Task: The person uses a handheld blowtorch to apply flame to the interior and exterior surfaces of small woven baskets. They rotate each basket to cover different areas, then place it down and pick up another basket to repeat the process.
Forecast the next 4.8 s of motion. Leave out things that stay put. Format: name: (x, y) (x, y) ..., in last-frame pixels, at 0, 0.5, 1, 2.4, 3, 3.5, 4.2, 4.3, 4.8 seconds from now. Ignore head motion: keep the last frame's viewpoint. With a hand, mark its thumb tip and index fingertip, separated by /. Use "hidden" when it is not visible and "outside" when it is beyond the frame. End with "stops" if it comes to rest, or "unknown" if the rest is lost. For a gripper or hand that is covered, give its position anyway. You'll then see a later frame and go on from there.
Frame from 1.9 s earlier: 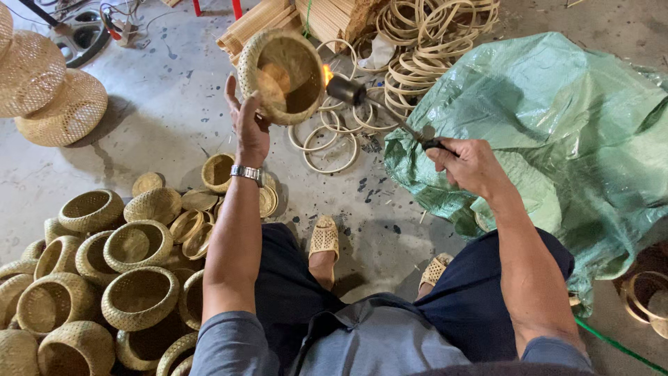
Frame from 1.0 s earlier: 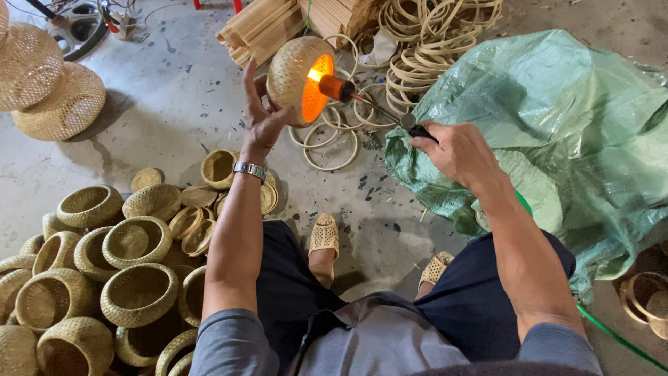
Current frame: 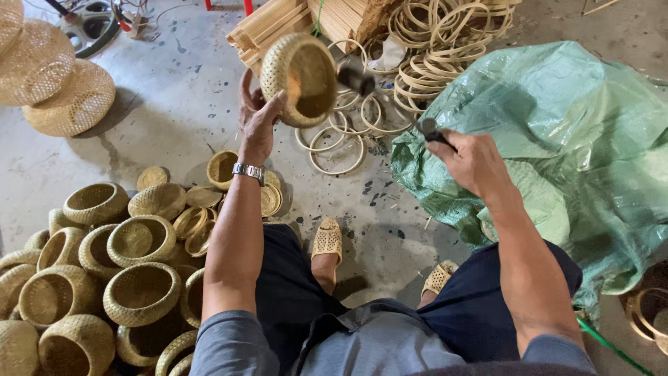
small round woven basket: (299, 79) (344, 110) (406, 142) (290, 95) (280, 85) (279, 84) (295, 109) (295, 109) (308, 118)
handheld blowtorch with green hose: (397, 109) (443, 76) (450, 77) (395, 119) (391, 123) (395, 116) (396, 116) (405, 118) (399, 121)
left hand: (281, 97)/(250, 72) (303, 107)/(314, 109) (361, 123)/(361, 112) (248, 85)/(259, 92) (232, 83)/(251, 72) (230, 81)/(252, 71) (263, 87)/(268, 102) (252, 88)/(259, 99) (285, 103)/(292, 112)
right hand: (428, 150)/(431, 141) (442, 131)/(447, 145) (452, 124)/(450, 140) (445, 154)/(440, 161) (441, 156)/(441, 169) (438, 156)/(439, 169) (447, 151)/(443, 160) (450, 153)/(447, 163) (440, 157)/(439, 167)

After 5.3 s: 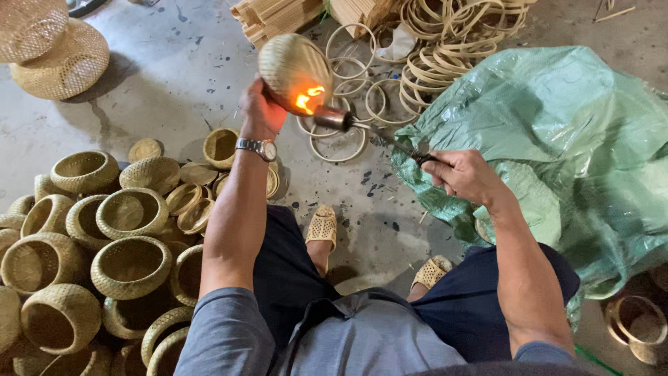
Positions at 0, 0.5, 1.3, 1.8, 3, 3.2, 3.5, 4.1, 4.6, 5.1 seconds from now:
small round woven basket: (295, 74) (292, 63) (320, 85) (312, 82) (299, 67) (289, 76) (298, 82) (314, 84) (310, 78) (308, 80)
handheld blowtorch with green hose: (381, 135) (403, 111) (426, 109) (397, 124) (459, 94) (534, 47) (639, 28) (509, 37) (440, 58) (440, 56)
left hand: (263, 72)/(276, 63) (249, 67)/(262, 53) (278, 67)/(291, 66) (288, 72)/(296, 70) (262, 55)/(277, 46) (262, 60)/(275, 52) (272, 65)/(281, 63) (297, 67)/(303, 63) (294, 68)/(299, 55) (293, 74)/(298, 57)
right hand: (431, 162)/(430, 167) (446, 153)/(442, 159) (459, 146)/(460, 163) (444, 154)/(440, 163) (490, 131)/(488, 131) (542, 91)/(536, 107) (627, 55)/(613, 73) (511, 104)/(506, 108) (454, 119)/(455, 113) (454, 118)/(454, 124)

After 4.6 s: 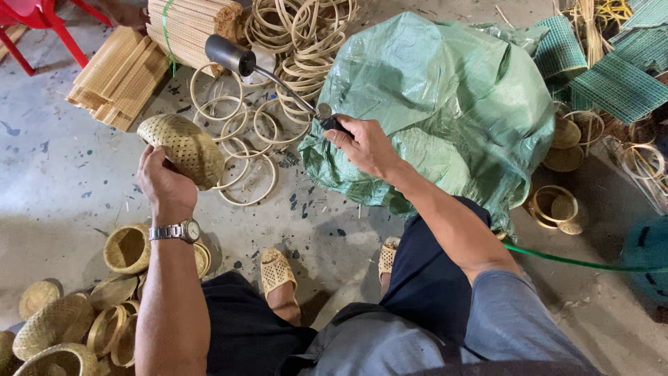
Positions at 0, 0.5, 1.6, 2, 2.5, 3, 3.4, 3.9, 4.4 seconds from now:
small round woven basket: (183, 150) (182, 154) (174, 147) (146, 141) (137, 135) (168, 159) (141, 151) (184, 169) (174, 160)
handheld blowtorch with green hose: (287, 89) (285, 87) (266, 116) (273, 147) (276, 141) (269, 137) (288, 139) (292, 123) (284, 118)
left hand: (160, 150)/(159, 135) (162, 155)/(159, 137) (141, 151)/(147, 141) (104, 152)/(114, 133) (85, 160)/(93, 146) (124, 159)/(136, 155) (99, 170)/(102, 154) (133, 164)/(143, 156) (151, 156)/(154, 150)
right hand: (326, 133)/(326, 126) (325, 133)/(330, 136) (318, 156)/(320, 138) (322, 169)/(317, 154) (328, 153)/(330, 161) (327, 149)/(326, 156) (330, 146)/(339, 154) (341, 140)/(336, 144) (332, 140)/(327, 140)

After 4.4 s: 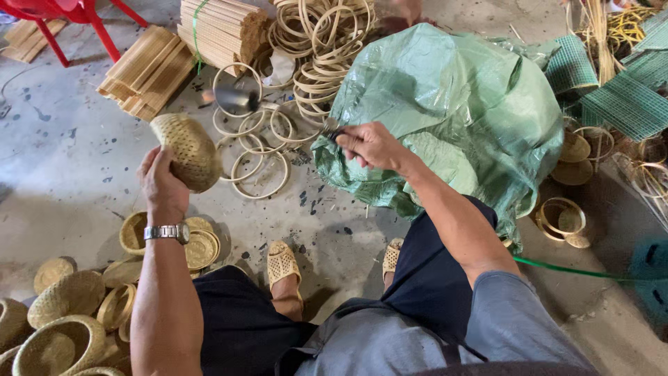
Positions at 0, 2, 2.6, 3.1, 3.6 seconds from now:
handheld blowtorch with green hose: (295, 117) hidden (408, 111) (363, 77) (376, 76)
large green plastic sack: (440, 120) (440, 120) (440, 120) (440, 120) (427, 112)
left hand: (166, 147)/(169, 141) (134, 364)/(77, 375) (298, 201)/(295, 185) (361, 208)/(357, 188) (388, 182)/(381, 174)

